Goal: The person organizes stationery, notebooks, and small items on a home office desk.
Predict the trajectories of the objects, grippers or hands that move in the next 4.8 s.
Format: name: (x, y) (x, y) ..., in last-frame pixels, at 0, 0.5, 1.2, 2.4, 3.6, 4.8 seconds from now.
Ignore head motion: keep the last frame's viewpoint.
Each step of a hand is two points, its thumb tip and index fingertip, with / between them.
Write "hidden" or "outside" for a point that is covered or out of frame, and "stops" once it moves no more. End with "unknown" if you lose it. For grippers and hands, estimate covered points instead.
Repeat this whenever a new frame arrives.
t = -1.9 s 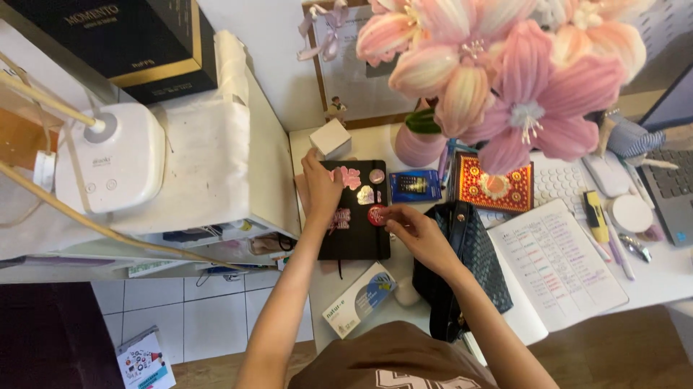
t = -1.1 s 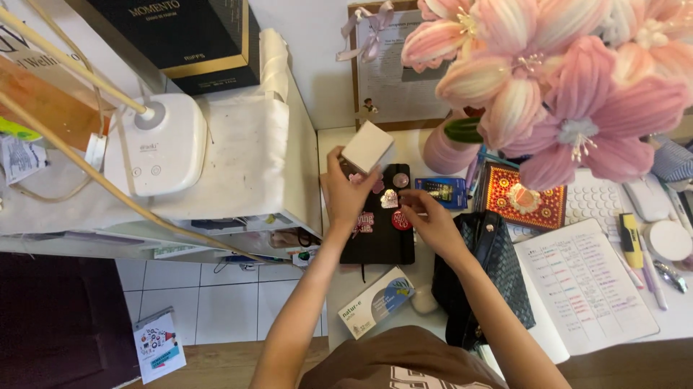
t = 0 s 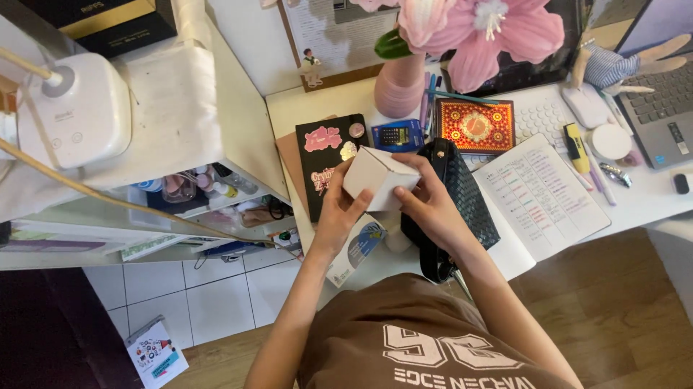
small white cardboard box: (379, 179) (344, 192) (324, 217) (358, 226) stops
white and blue Natur-E box: (357, 249) (357, 249) (345, 252) (384, 252) stops
left hand: (371, 192)/(359, 158) (310, 187)/(326, 173) (312, 225)/(308, 214) (343, 219)/(341, 200) (426, 194)/(414, 156) (440, 211)/(429, 167)
right hand: (395, 192)/(393, 160) (372, 196)/(361, 172) (365, 255)/(348, 219) (398, 219)/(397, 220) (482, 203)/(480, 177) (475, 219)/(482, 192)

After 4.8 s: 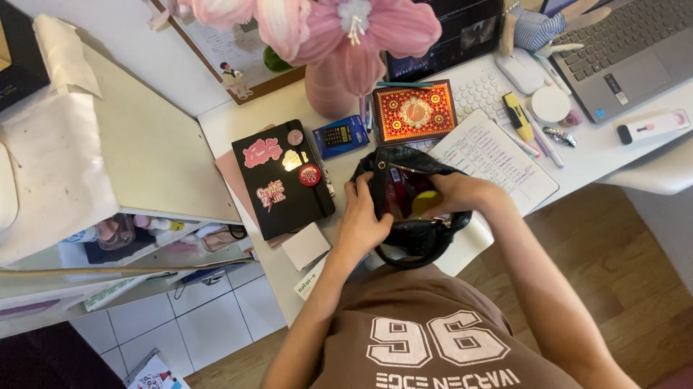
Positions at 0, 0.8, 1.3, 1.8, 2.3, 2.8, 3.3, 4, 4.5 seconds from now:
black woven handbag: (412, 205) (407, 206) (399, 202) (399, 193) (397, 199) (401, 203) (408, 204) (406, 193) (631, 155)
left hand: (386, 216)/(368, 173) (406, 263)/(416, 262) (439, 268)/(453, 258) (425, 217)/(434, 207) (430, 225)/(440, 218) (456, 278)/(472, 264) (451, 272)/(429, 273) (432, 154)/(442, 151) outside
right hand: (427, 215)/(432, 184) (448, 238)/(445, 229) (449, 246)/(437, 232) (445, 232)/(431, 212) (427, 266)/(428, 264) (434, 243)/(430, 236) (408, 129)/(414, 120) (451, 136)/(450, 127) (617, 132)/(607, 126)

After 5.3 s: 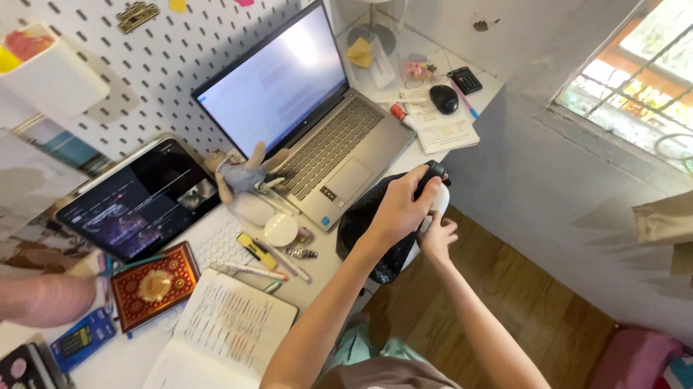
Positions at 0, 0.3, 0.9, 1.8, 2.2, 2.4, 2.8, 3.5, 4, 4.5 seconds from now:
black woven handbag: (379, 225) (382, 217) (400, 219) (391, 223) (386, 223) (394, 216) (387, 220) stops
grey-green notebook with elastic band: (217, 344) (217, 344) (217, 344) (217, 344) (217, 344) (217, 344) (217, 344) (217, 344) (176, 360) (184, 354)
white chair: (435, 203) (430, 216) (444, 238) (423, 218) (420, 219) (417, 227) stops
left hand: (437, 179)/(444, 177) (453, 172)/(450, 173) (467, 197)/(463, 202) (407, 225)/(399, 220) (401, 215)/(394, 220) (387, 221)/(384, 224) (351, 247)/(346, 247) (232, 292)/(239, 278) (170, 387)/(158, 381) outside
right hand: (420, 226)/(430, 208) (408, 230)/(426, 205) (442, 248)/(456, 227) (409, 246)/(415, 221) (409, 245)/(411, 222) (410, 235)/(411, 227) (360, 226)/(364, 224) (273, 243)/(266, 245) (222, 276)/(222, 275) (209, 284)/(217, 284)

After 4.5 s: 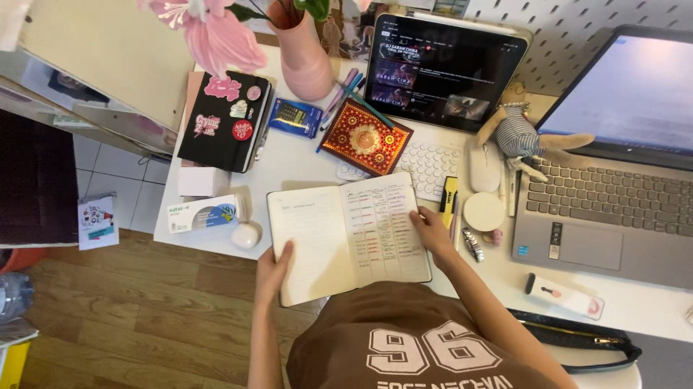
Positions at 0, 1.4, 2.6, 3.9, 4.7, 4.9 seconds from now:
grey-green notebook with elastic band: (349, 238) (388, 189) (380, 215) (388, 217) (436, 226) (443, 205)
left hand: (291, 243)/(287, 247) (323, 180)/(354, 171) (335, 188)/(364, 185) (372, 187)/(398, 189) (406, 191)/(422, 185) (414, 183)/(419, 164)
right hand: (412, 214)/(410, 215) (522, 191)/(498, 182) (561, 190)/(542, 172) (597, 171)/(563, 193) (542, 137)/(519, 146) (549, 117)/(526, 141)

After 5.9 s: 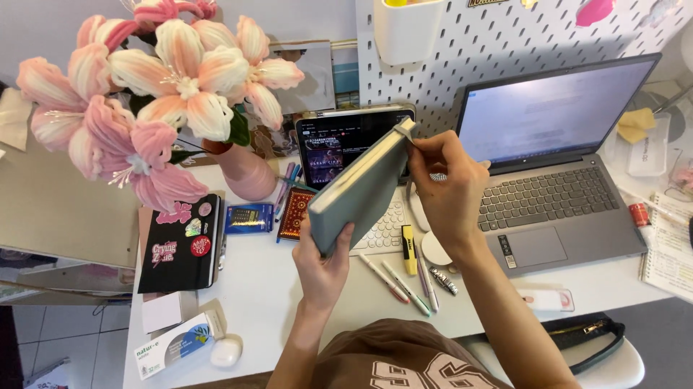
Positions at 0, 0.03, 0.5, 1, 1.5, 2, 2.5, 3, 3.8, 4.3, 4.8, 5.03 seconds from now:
grey-green notebook with elastic band: (361, 186) (360, 186) (326, 184) (388, 236) (370, 231) (364, 226) (373, 228) (359, 234) (363, 207) (364, 202) (392, 210) (396, 236)
left hand: (347, 225)/(327, 208) (346, 227)/(327, 211) (320, 227)/(294, 214) (362, 242)/(349, 208) (330, 229)/(329, 209) (303, 221)/(335, 208) (314, 220)/(347, 210) (323, 248)/(342, 232) (329, 244)/(344, 231) (341, 201)/(358, 190) (348, 193)/(351, 179) (364, 208)/(358, 184)
right hand: (412, 148)/(417, 146) (413, 149)/(418, 146) (428, 162)/(433, 163) (462, 141)/(457, 145) (433, 152)/(424, 141) (399, 192)/(395, 193) (412, 219)/(403, 220) (354, 266)/(350, 265) (395, 278)/(400, 288) (393, 279)/(397, 288) (437, 234)/(429, 219) (449, 188)/(426, 190)

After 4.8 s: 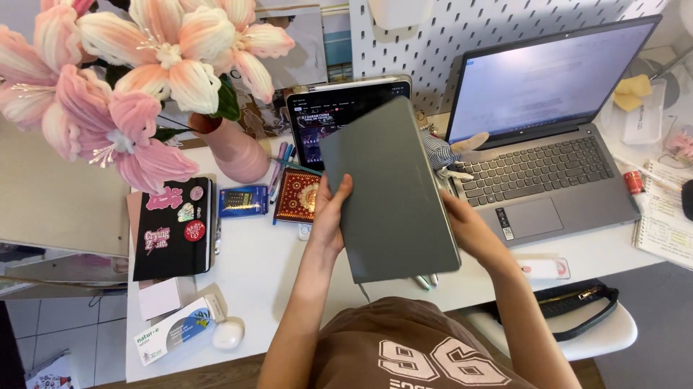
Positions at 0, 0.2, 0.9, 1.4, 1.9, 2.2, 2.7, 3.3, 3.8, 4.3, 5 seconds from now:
grey-green notebook with elastic band: (390, 192) (394, 219) (373, 217) (354, 174) (307, 162) (325, 182) (349, 225) (336, 251) (287, 277) (282, 267) (282, 267)
left hand: (345, 176)/(347, 163) (362, 191)/(355, 168) (348, 203)/(329, 173) (347, 207)/(327, 203) (301, 201)/(272, 203) (316, 203)/(292, 201) (332, 217)/(320, 209) (310, 237)/(301, 231) (255, 280)/(250, 281) (268, 265)/(254, 258) (287, 251)/(281, 245)
right hand: (435, 216)/(427, 201) (447, 168)/(423, 172) (421, 138)/(426, 156) (422, 152)/(419, 140) (371, 206)/(383, 181) (404, 190)/(403, 168) (385, 159)/(382, 147) (345, 199)/(344, 188) (336, 243)/(336, 241) (329, 180)/(327, 175) (328, 169)/(330, 167)

